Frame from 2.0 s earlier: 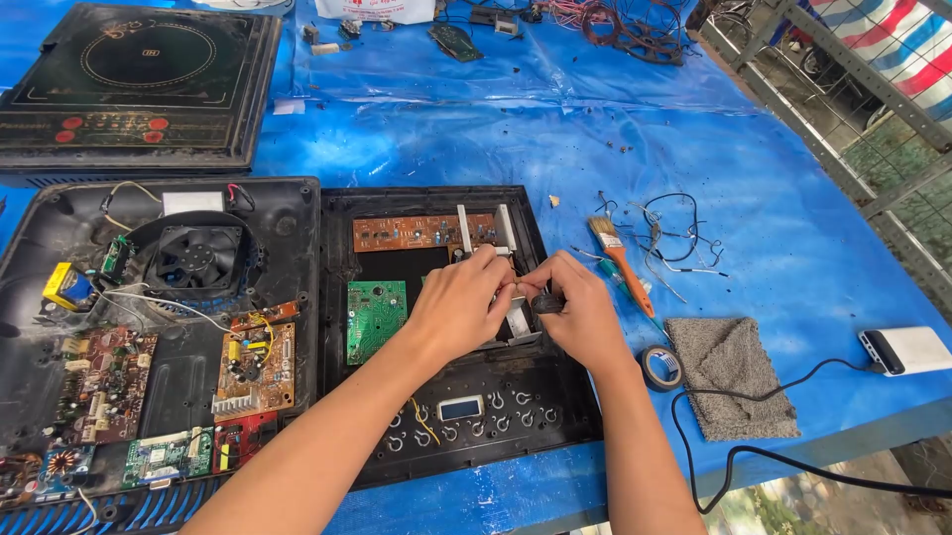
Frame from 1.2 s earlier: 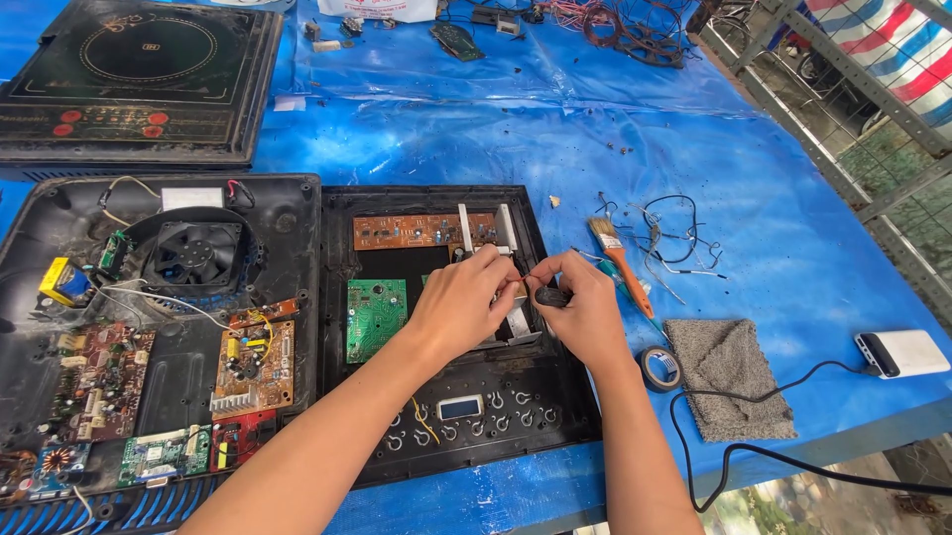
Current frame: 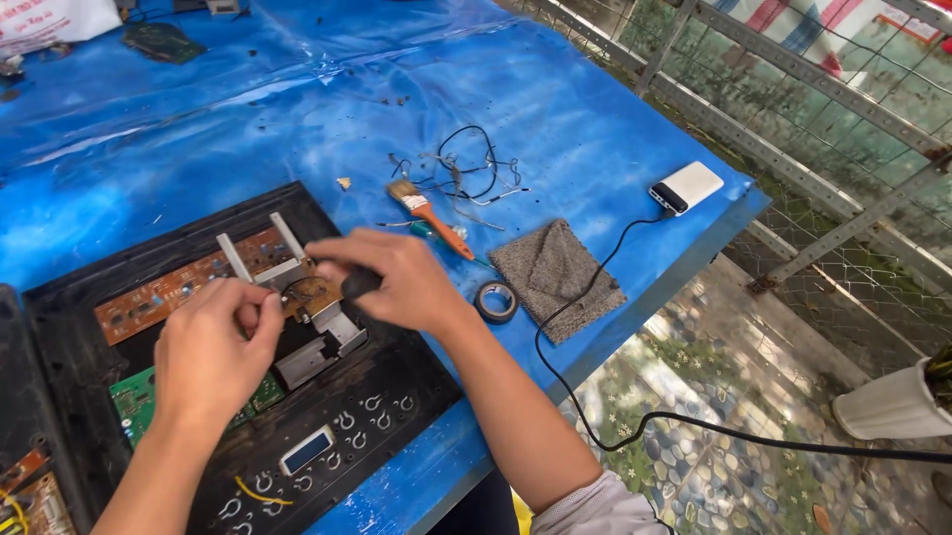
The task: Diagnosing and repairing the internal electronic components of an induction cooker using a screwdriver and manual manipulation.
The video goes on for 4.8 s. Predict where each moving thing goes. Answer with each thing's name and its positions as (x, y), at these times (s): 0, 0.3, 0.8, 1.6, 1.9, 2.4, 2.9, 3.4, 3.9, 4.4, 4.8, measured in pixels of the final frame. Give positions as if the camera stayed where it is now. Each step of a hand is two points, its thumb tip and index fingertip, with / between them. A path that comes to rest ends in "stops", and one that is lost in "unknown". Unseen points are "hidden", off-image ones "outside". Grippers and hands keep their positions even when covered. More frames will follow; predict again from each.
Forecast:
black screwdriver: (359, 282) (624, 116) (697, 176) (702, 163) (708, 176) (694, 186) (505, 189) (377, 258) (365, 262) (352, 267) (352, 267)
white power bank: (686, 187) (686, 187) (680, 185) (675, 164) (677, 185) (666, 198) stops
thin red wire: (283, 299) (279, 297) (261, 306) (266, 304) (273, 301) (273, 299) (255, 299) (261, 298) (268, 298) (281, 305) (281, 306)
left hand: (269, 302)/(262, 322) (269, 300)/(265, 318) (260, 321)/(255, 323) (265, 307)/(261, 322) (268, 312)/(265, 322) (265, 311)/(269, 321) (238, 303)/(245, 301) (252, 304)/(250, 299) (258, 308)/(261, 304) (258, 311)/(265, 312) (261, 317)/(264, 317)
right hand: (323, 271)/(307, 250) (609, 99)/(601, 92) (660, 174)/(702, 198) (683, 148)/(700, 173) (691, 166)/(697, 192) (680, 182)/(725, 185) (519, 143)/(499, 144) (370, 263)/(381, 245) (342, 261)/(340, 246) (299, 307)/(289, 302) (299, 308)/(273, 279)

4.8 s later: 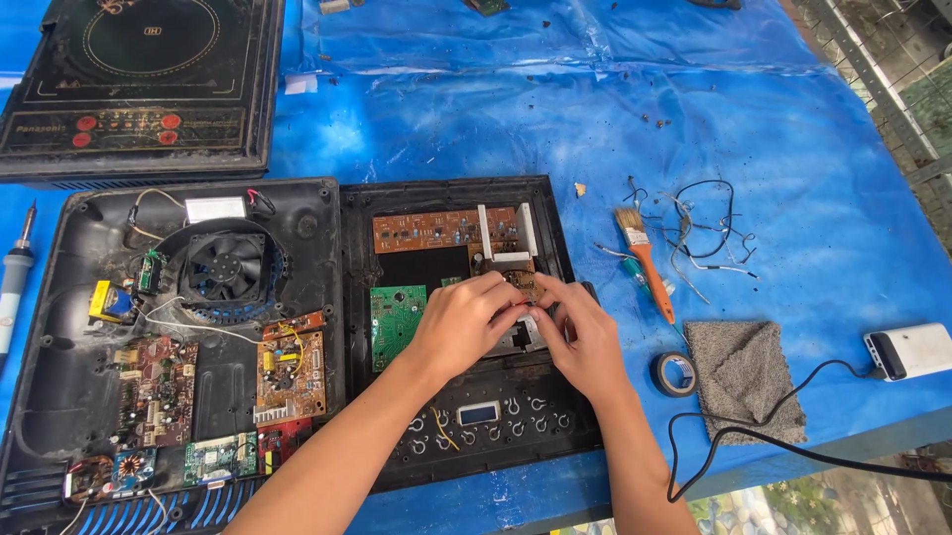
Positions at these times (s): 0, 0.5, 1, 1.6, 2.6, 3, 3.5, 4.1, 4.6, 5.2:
right hand: (540, 309)/(537, 280) (544, 304)/(529, 298) (542, 307)/(536, 296) (540, 313)/(539, 311) (540, 320)/(544, 317) (541, 313)/(544, 316) (536, 314)/(537, 316) (539, 310)/(532, 305) stops

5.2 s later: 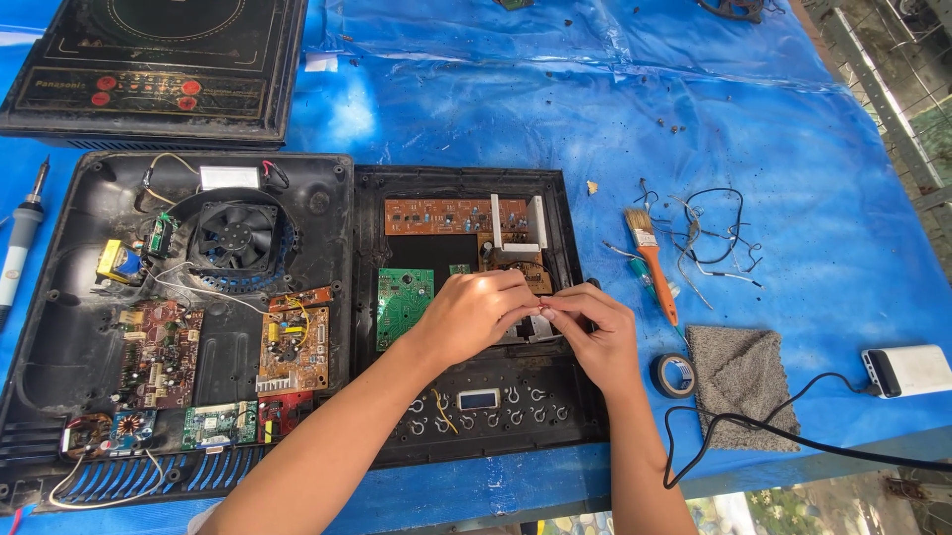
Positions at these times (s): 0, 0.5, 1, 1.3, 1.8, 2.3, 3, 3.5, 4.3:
thin red wire: (541, 306) (543, 306) (540, 306) (537, 310) (521, 311) (512, 320) stops
left hand: (530, 303)/(526, 312) (542, 314)/(531, 313) (539, 302)/(515, 311) (537, 297)/(517, 313) (514, 265)/(519, 277) (500, 263)/(513, 251) outside outside/(333, 522) outside
right hand: (548, 305)/(540, 303) (550, 310)/(542, 305) (537, 320)/(540, 324) (537, 317)/(538, 321) (551, 305)/(547, 309) (562, 300)/(557, 289) (586, 438)/(594, 396) (575, 512)/(571, 492) (579, 518)/(573, 491)

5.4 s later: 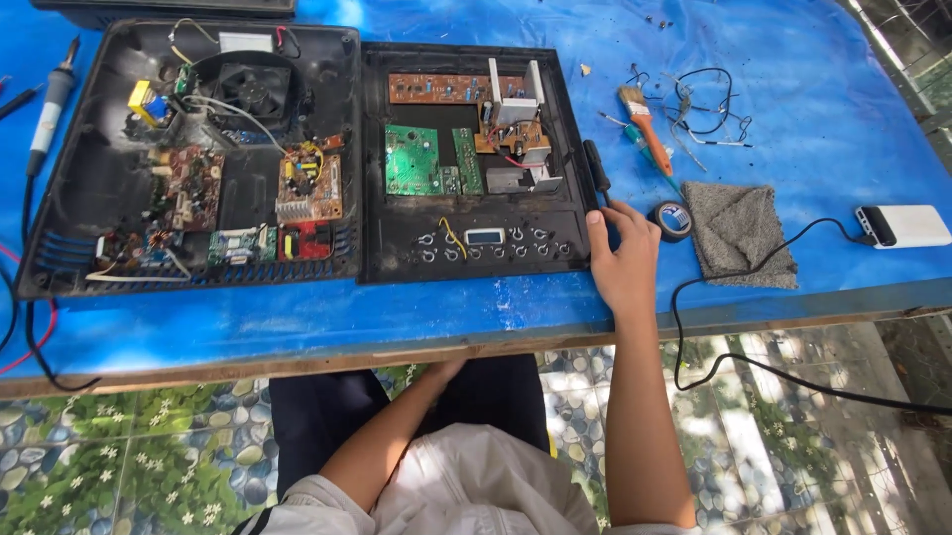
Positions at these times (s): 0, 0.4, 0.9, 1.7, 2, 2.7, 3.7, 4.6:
teal tweezers: (635, 137) (635, 137) (635, 137) (635, 137) (635, 137) hidden (658, 130) (577, 162)
left hand: (519, 338)/(504, 348) (564, 398)/(541, 397) (541, 435)/(520, 422) (482, 426)/(479, 397) (462, 428)/(491, 411) (453, 169)/(439, 154) (423, 180)/(440, 163) (503, 222)/(488, 202)
right hand: (595, 210)/(601, 211) (599, 196)/(598, 197) (598, 189)/(590, 196) (599, 211)/(599, 209) (606, 209)/(613, 203) (631, 126)/(636, 123) (677, 136)/(726, 107) (555, 148)/(559, 141)

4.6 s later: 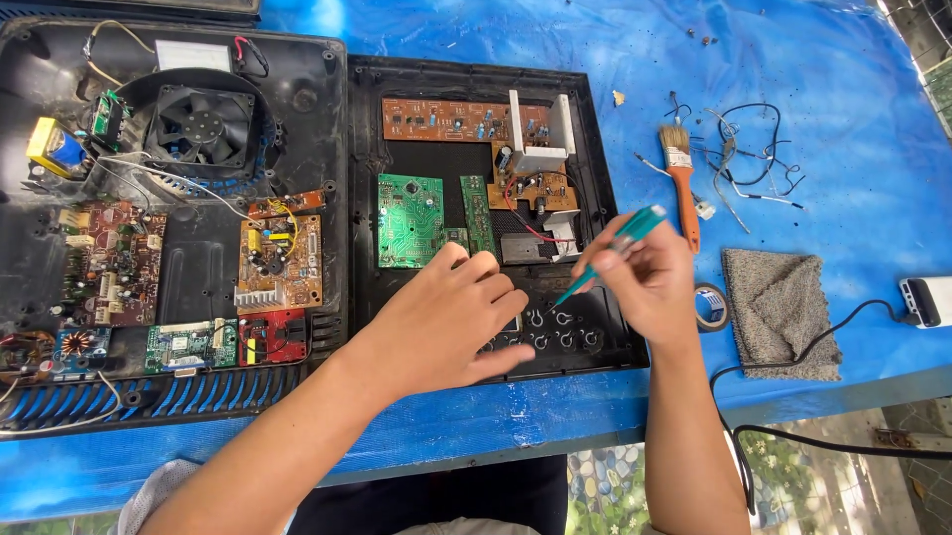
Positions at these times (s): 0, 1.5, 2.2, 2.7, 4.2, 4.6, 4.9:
teal tweezers: (616, 250) (561, 305) (547, 309) (548, 312) hidden (569, 304) (550, 308)
left hand: (528, 346)/(508, 310) (518, 379)/(496, 328) (518, 384)/(499, 329) stops
right hand: (597, 249)/(601, 237) (570, 282)/(579, 279) (565, 287)/(578, 275) (564, 303)/(589, 300) (549, 341)/(551, 322) (555, 308)/(570, 325) (545, 245)/(577, 296)

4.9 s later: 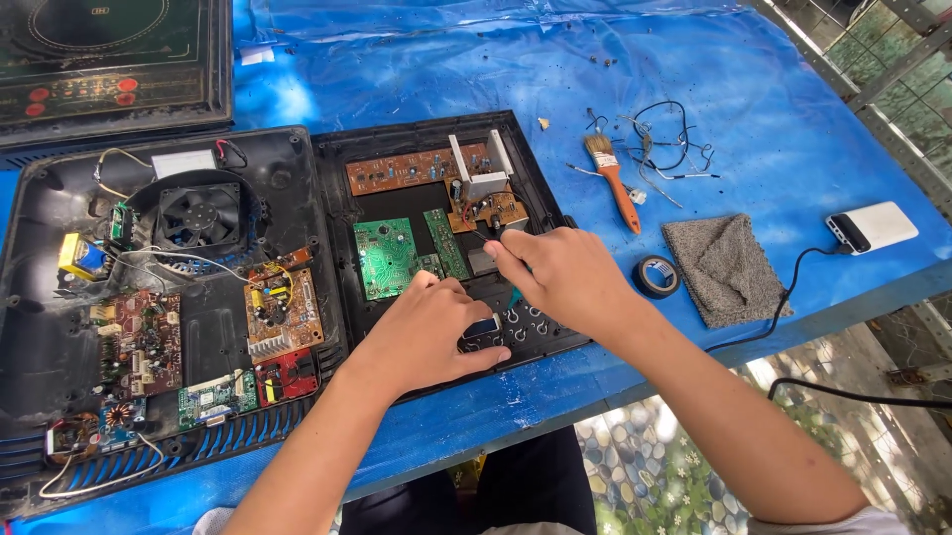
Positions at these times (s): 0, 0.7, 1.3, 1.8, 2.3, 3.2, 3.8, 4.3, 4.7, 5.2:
teal tweezers: (516, 297) (530, 309) (545, 328) (528, 313) (529, 299) (560, 293) (513, 305) (503, 304) (523, 285) (502, 309)
left hand: (502, 358)/(485, 328) (505, 363)/(489, 330) (518, 364)/(493, 329) (501, 370)/(483, 331) (504, 360)/(480, 329) (478, 338)/(482, 329) (465, 338)/(479, 324) stops
right hand: (494, 243)/(530, 278) (536, 237)/(539, 274) (605, 255)/(586, 221) (599, 238)/(538, 275) (528, 247)/(515, 296) (646, 251)/(579, 282) (591, 221)/(560, 277) (556, 216)/(535, 281) (557, 241)/(530, 294) (553, 264)/(539, 313)

